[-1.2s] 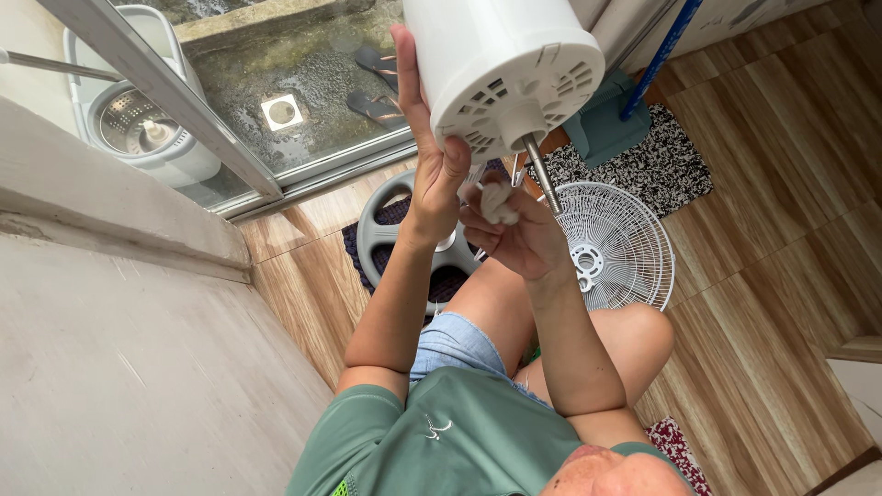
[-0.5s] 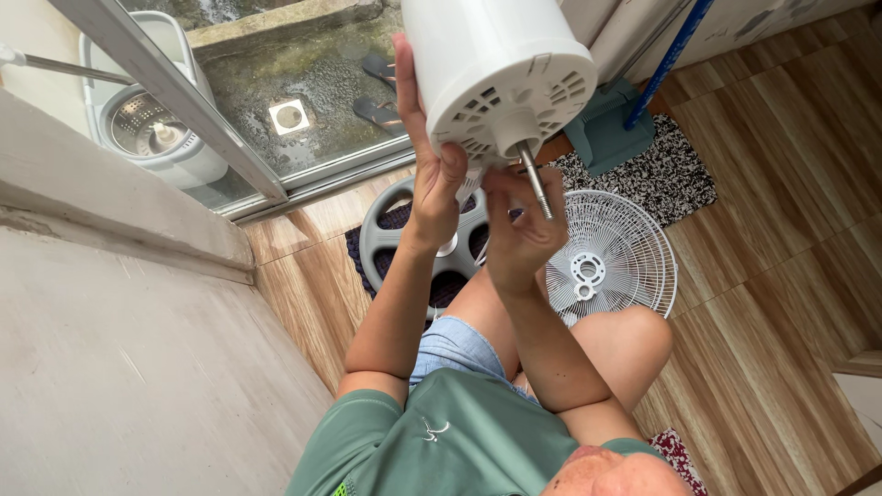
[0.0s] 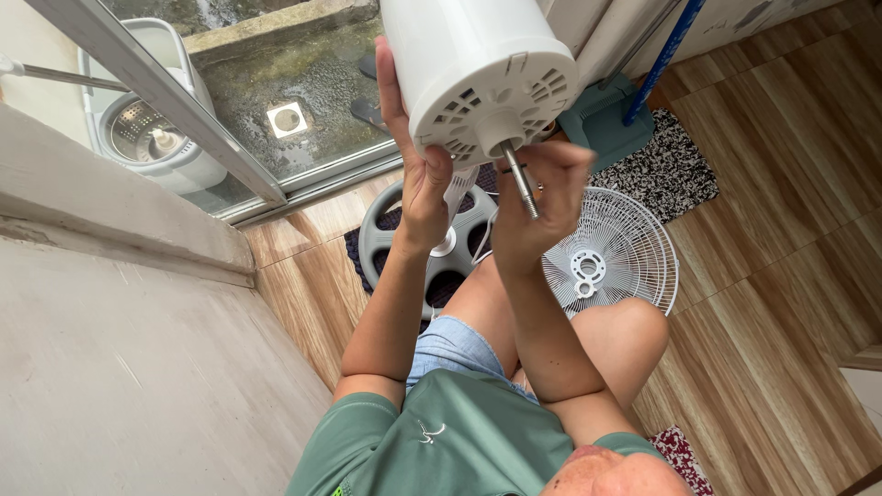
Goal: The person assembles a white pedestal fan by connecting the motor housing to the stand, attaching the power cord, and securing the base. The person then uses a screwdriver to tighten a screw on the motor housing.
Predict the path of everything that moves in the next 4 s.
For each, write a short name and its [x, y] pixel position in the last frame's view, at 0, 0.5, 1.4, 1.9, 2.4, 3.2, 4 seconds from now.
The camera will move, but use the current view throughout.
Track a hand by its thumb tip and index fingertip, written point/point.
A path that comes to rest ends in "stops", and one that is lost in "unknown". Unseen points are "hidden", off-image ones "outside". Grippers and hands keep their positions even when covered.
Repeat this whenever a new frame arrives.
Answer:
white pedestal fan motor housing: [477, 69] [480, 64] [483, 53] [498, 62] [484, 70] [508, 77] [492, 92]
crumpled white tissue: hidden hidden hidden [463, 182] [395, 183] [443, 157] [439, 177]
left hand: [436, 160]/[381, 71] [441, 152]/[381, 69] [459, 139]/[388, 66] [431, 184]/[382, 102] [401, 192]/[395, 177] [448, 163]/[444, 160] [475, 177]/[456, 188]
right hand: [495, 159]/[508, 156] [516, 147]/[522, 145] [537, 117]/[544, 117] [484, 187]/[485, 186] [524, 199]/[520, 186] [531, 134]/[598, 79] [514, 135]/[559, 93]

